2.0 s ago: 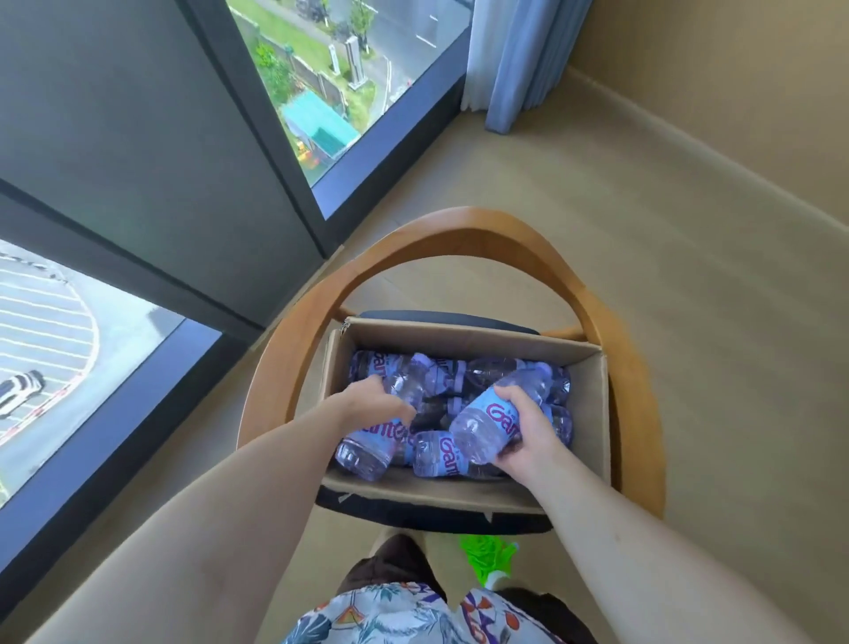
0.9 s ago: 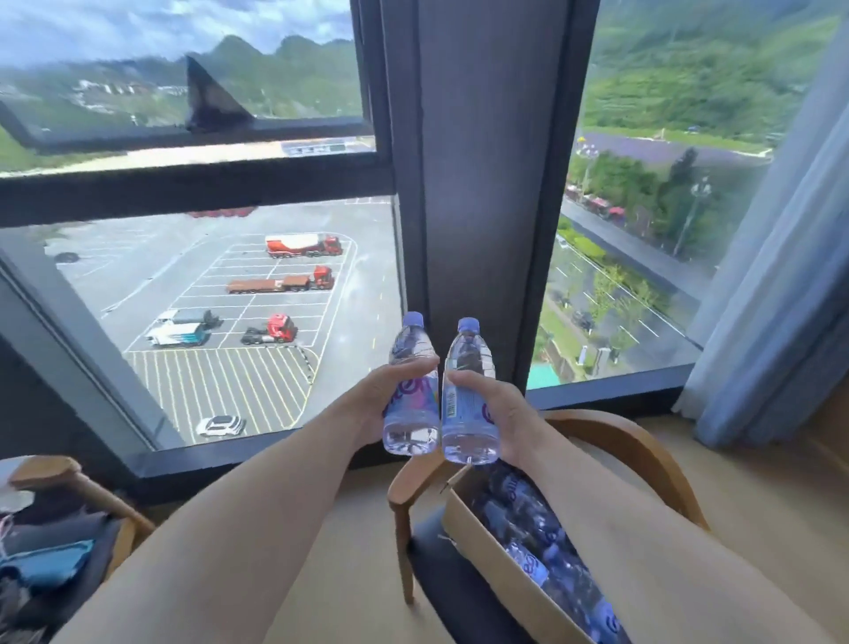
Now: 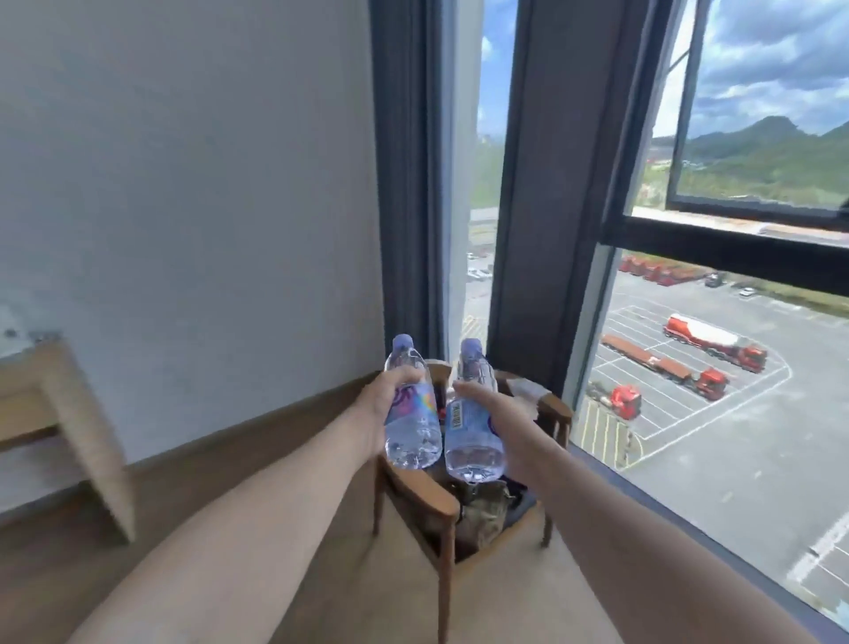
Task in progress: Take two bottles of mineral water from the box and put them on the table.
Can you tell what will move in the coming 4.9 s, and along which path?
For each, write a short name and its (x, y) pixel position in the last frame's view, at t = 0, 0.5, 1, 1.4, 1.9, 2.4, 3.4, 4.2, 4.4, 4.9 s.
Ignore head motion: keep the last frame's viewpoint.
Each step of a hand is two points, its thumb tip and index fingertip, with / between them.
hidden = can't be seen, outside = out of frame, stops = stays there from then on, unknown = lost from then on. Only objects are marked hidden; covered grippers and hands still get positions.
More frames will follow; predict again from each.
purple-capped water bottle: (410, 406) (105, 429) outside outside outside outside outside outside outside outside
purple-capped water bottle: (474, 416) (182, 401) outside outside outside outside outside outside outside outside
left hand: (428, 378)/(429, 392) (143, 395)/(138, 405) outside outside outside outside outside outside outside outside
right hand: (451, 388)/(451, 399) (152, 388)/(165, 403) outside outside outside outside outside outside outside outside

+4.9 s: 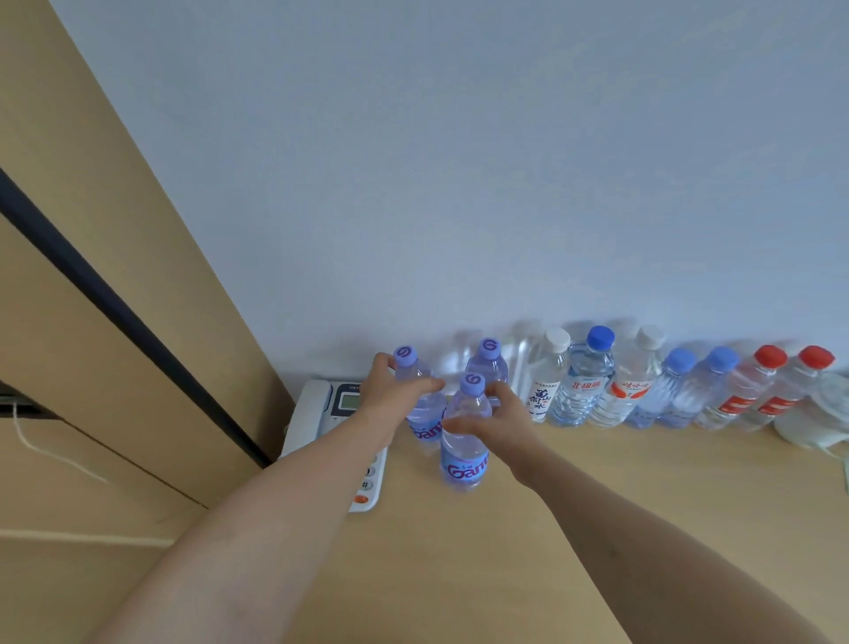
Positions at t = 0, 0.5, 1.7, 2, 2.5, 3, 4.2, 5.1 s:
purple-capped water bottle: (418, 398) (428, 380) (438, 375) (439, 373) (439, 373) (439, 373) hidden hidden
purple-capped water bottle: (466, 434) (461, 426) (435, 432) (434, 436) (434, 452) (434, 452) hidden hidden
left hand: (444, 383)/(407, 367) (454, 356)/(415, 353) (451, 369)/(424, 369) (427, 366)/(404, 366) (458, 409)/(433, 373) (691, 629)/(662, 521) unknown
right hand: (447, 427)/(470, 403) (444, 416)/(471, 398) (413, 433)/(452, 407) (409, 434)/(450, 402) (457, 458)/(505, 416) outside/(750, 611) unknown

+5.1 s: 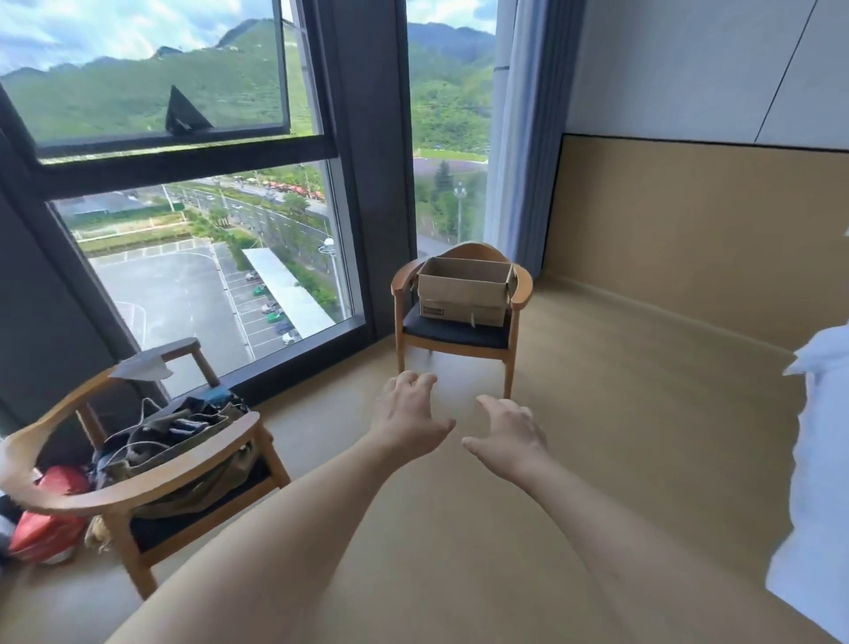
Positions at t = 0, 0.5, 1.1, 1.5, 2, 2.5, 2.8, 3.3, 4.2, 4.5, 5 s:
purple-capped water bottle: hidden hidden (448, 287) (448, 287) (448, 287) (448, 287) (450, 287) (448, 287) (435, 236) (405, 214) (330, 224)
purple-capped water bottle: hidden hidden hidden (483, 293) (483, 293) (483, 293) (485, 293) (485, 292) (450, 224) (423, 210) (351, 211)
left hand: (455, 418)/(432, 377) (471, 306)/(455, 287) (458, 249)/(452, 239) (457, 249)/(452, 241) (465, 260)/(458, 258) (457, 280)/(455, 276) (451, 289)/(453, 282) (452, 287)/(451, 284) (441, 229)/(440, 235) (408, 205)/(410, 208) (334, 196)/(332, 213)
right hand: (462, 435)/(479, 395) (473, 319)/(486, 300) (462, 256)/(474, 247) (465, 255)/(475, 250) (473, 264)/(481, 263) (480, 288)/(482, 286) (481, 300)/(483, 290) (484, 296)/(486, 289) (444, 213)/(441, 229) (416, 200)/(414, 212) (344, 200)/(334, 212)

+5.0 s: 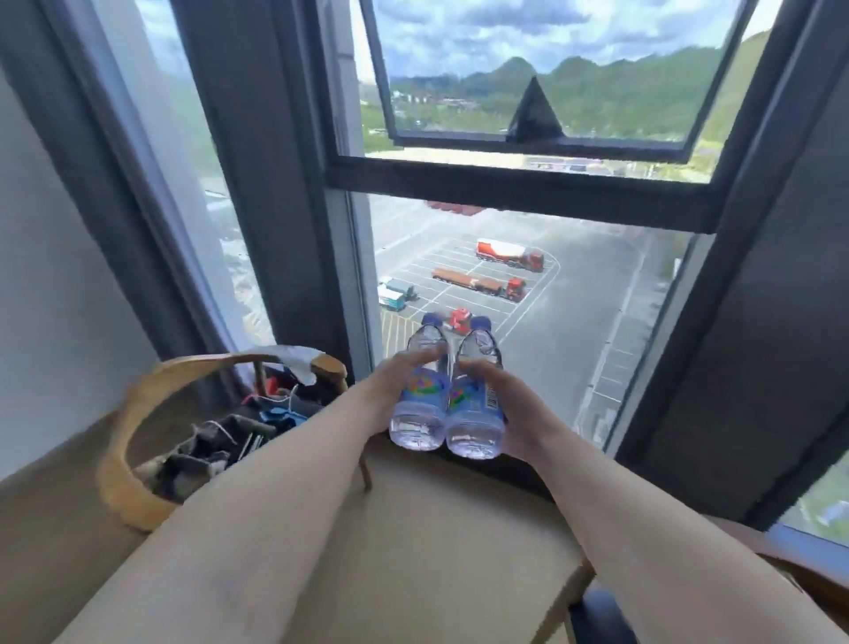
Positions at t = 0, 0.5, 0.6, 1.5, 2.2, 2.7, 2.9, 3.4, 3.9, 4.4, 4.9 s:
purple-capped water bottle: (422, 388) outside outside hidden hidden hidden hidden hidden hidden hidden hidden
purple-capped water bottle: (476, 393) (36, 466) outside hidden hidden hidden hidden hidden hidden hidden hidden
left hand: (448, 349)/(452, 368) outside outside unknown
right hand: (460, 369)/(449, 370) outside/(14, 457) outside unknown

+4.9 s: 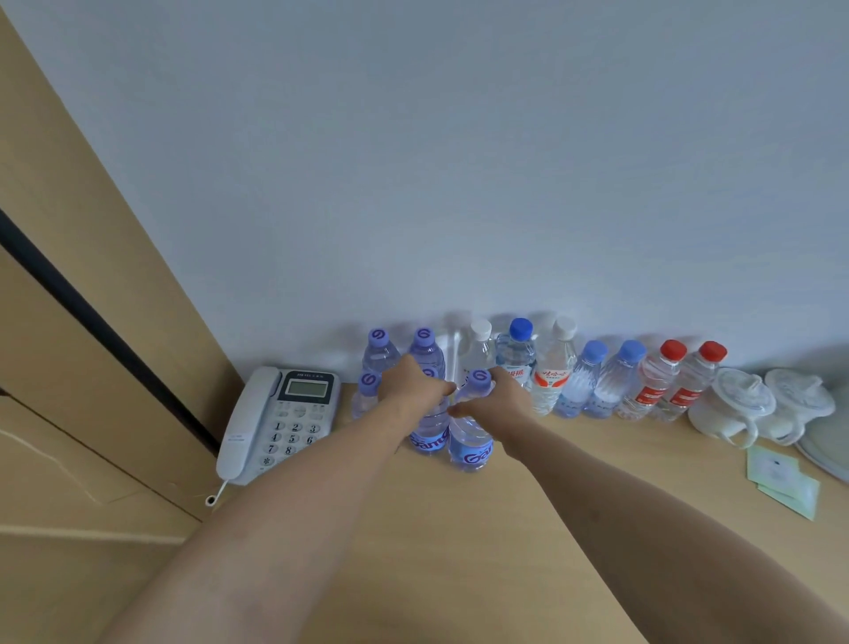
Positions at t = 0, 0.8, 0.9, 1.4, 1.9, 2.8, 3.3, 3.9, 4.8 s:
purple-capped water bottle: (366, 397) (366, 397) (366, 397) (366, 397) (382, 418) (378, 432) (378, 432) hidden hidden
left hand: (453, 383)/(422, 375) (434, 385)/(421, 376) (435, 383)/(421, 375) (396, 358)/(390, 335) (394, 401)/(384, 381) (434, 380)/(427, 342) (688, 476)/(684, 403) unknown
right hand: (451, 410)/(475, 385) (453, 379)/(485, 385) (452, 379)/(485, 384) (458, 407)/(493, 390) (464, 395)/(482, 389) (484, 404)/(505, 373) (718, 497)/(745, 459) unknown

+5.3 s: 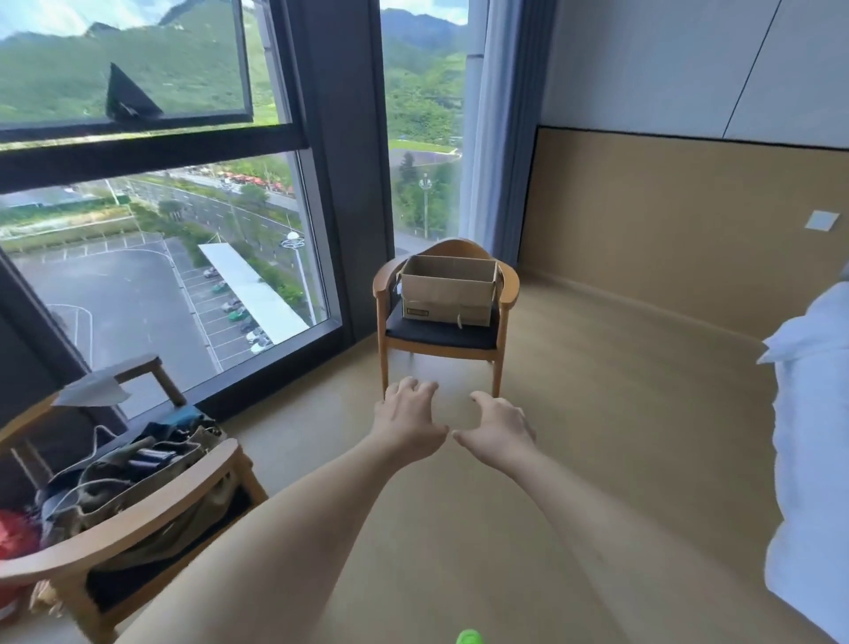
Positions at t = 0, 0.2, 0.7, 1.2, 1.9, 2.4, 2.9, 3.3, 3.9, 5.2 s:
purple-capped water bottle: hidden hidden hidden hidden (450, 291) (450, 291) (455, 290) (456, 294) (437, 283) (352, 206)
purple-capped water bottle: hidden hidden (470, 286) (470, 286) (470, 286) (470, 286) (473, 284) (474, 290) (462, 282) (369, 210)
left hand: (443, 425)/(432, 385) (454, 356)/(445, 332) (461, 296)/(455, 283) (440, 244)/(438, 236) (433, 248)/(428, 244) (440, 266)/(435, 267) (454, 293)/(452, 295) (451, 298)/(453, 300) (433, 288)/(434, 288) (358, 200)/(352, 209)
right hand: (451, 426)/(472, 393) (464, 357)/(480, 333) (469, 296)/(480, 284) (451, 246)/(462, 239) (446, 249)/(454, 248) (456, 267)/(463, 268) (463, 288)/(468, 279) (472, 291)/(469, 286) (455, 282)/(462, 279) (359, 204)/(355, 214)

